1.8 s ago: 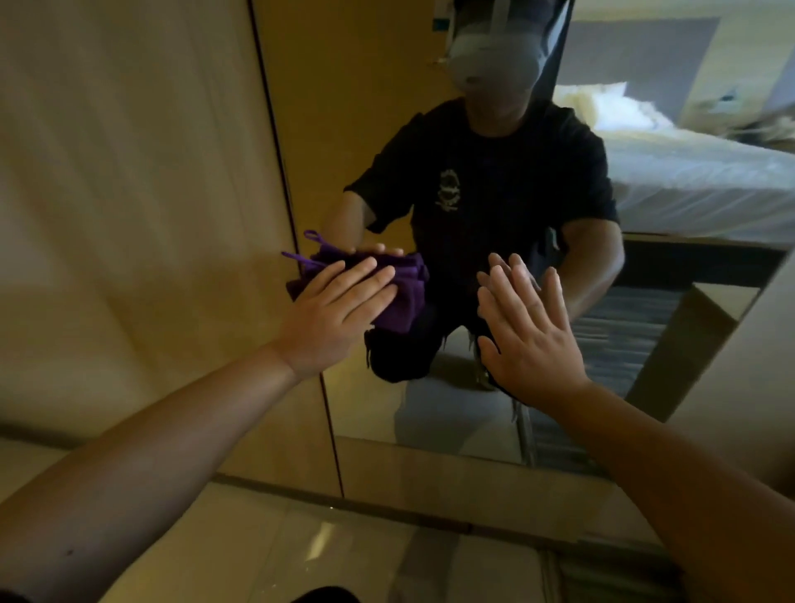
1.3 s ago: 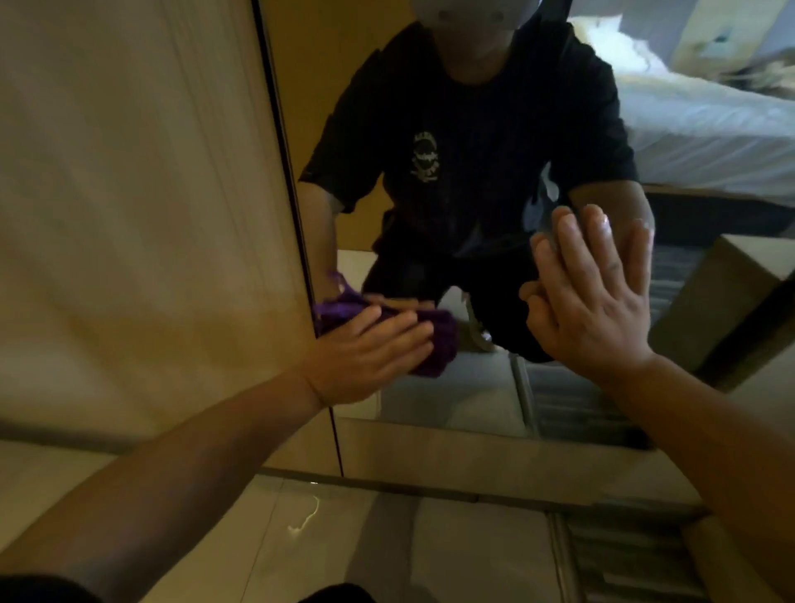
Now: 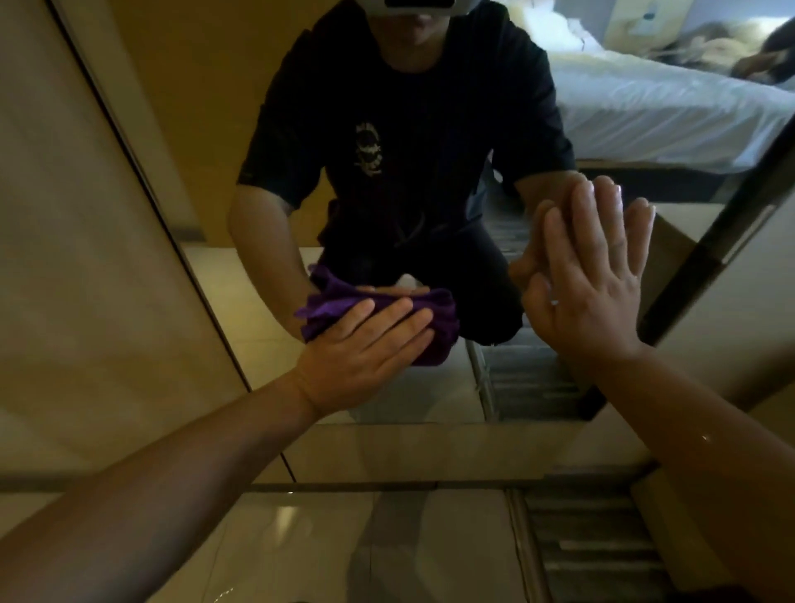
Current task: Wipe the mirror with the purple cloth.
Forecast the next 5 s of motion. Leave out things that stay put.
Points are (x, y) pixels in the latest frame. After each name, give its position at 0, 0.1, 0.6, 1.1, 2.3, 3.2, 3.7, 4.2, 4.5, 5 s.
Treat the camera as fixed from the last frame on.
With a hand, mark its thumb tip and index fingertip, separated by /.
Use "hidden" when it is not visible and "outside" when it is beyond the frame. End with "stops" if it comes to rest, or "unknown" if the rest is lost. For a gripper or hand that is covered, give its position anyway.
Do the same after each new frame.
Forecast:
purple cloth: (380, 326) (375, 367) (373, 378) (490, 182) (584, 196) (506, 387) (698, 188) (561, 400) (530, 403) (402, 375)
left hand: (396, 342)/(428, 318) (383, 376)/(416, 359) (384, 385)/(413, 359) (522, 197)/(558, 165) (605, 210)/(645, 176) (515, 402)/(546, 386) (740, 206)/(784, 174) (570, 416)/(596, 402) (525, 431)/(571, 418) (409, 383)/(434, 353)
right hand: (540, 258)/(556, 199) (541, 257)/(557, 197) (573, 267)/(588, 200) (630, 233)/(676, 169) (705, 257)/(740, 197) (720, 253)/(741, 200) (720, 262)/(790, 208) (720, 260)/(777, 212) (723, 262)/(781, 209) (549, 305)/(556, 247)

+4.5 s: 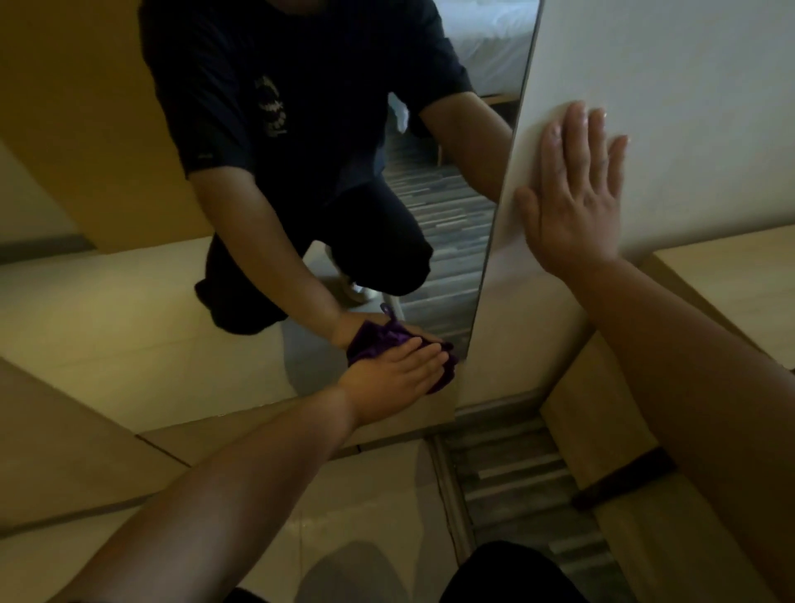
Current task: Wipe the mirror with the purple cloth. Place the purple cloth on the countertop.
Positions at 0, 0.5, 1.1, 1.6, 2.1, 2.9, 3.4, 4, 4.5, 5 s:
purple cloth: (402, 356) (219, 359) (163, 448) (185, 440) (254, 428) (357, 409) (431, 392) (508, 408) (380, 479) hidden
left hand: (402, 383)/(440, 362) (226, 366)/(255, 329) (143, 448)/(131, 430) (180, 439)/(166, 430) (249, 424)/(235, 415) (346, 406)/(341, 395) (422, 387)/(414, 383) (511, 390)/(510, 379) (416, 443)/(435, 433) unknown
right hand: (523, 183)/(558, 120) (330, 259)/(310, 196) (321, 240)/(287, 185) (316, 245)/(286, 188) (319, 243)/(292, 185) (432, 248)/(411, 208) (428, 247)/(406, 210) (421, 259)/(403, 211) (442, 306)/(405, 252) unknown

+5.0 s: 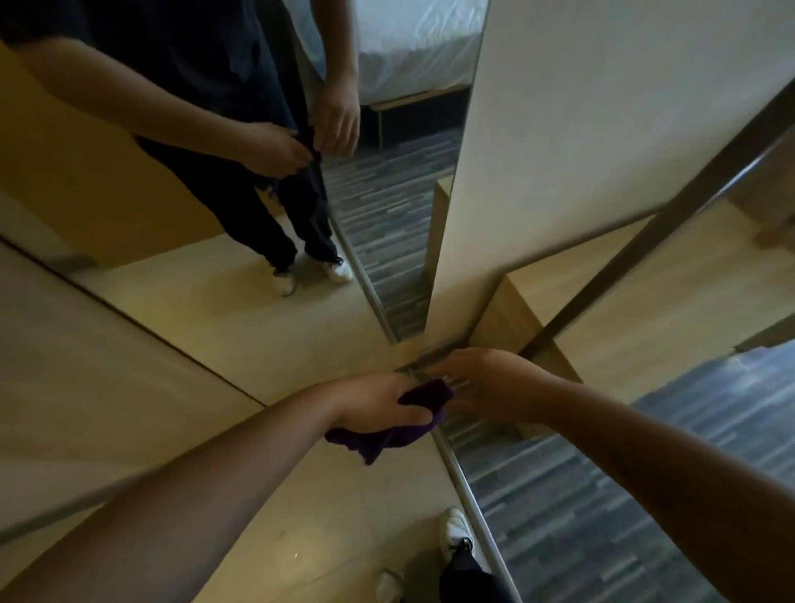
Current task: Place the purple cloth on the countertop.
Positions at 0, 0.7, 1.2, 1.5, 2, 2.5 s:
purple cloth: (393, 424) (566, 398) (770, 377) (790, 352) (666, 366) (614, 349)
left hand: (431, 415)/(425, 411) (550, 384)/(544, 377) (732, 364)/(734, 347) (775, 344)/(768, 331) (647, 355)/(638, 357) (583, 363)/(591, 352)
right hand: (436, 400)/(420, 373) (632, 414)/(614, 355) outside outside/(790, 328) (692, 359)/(685, 357) (645, 379)/(638, 360)

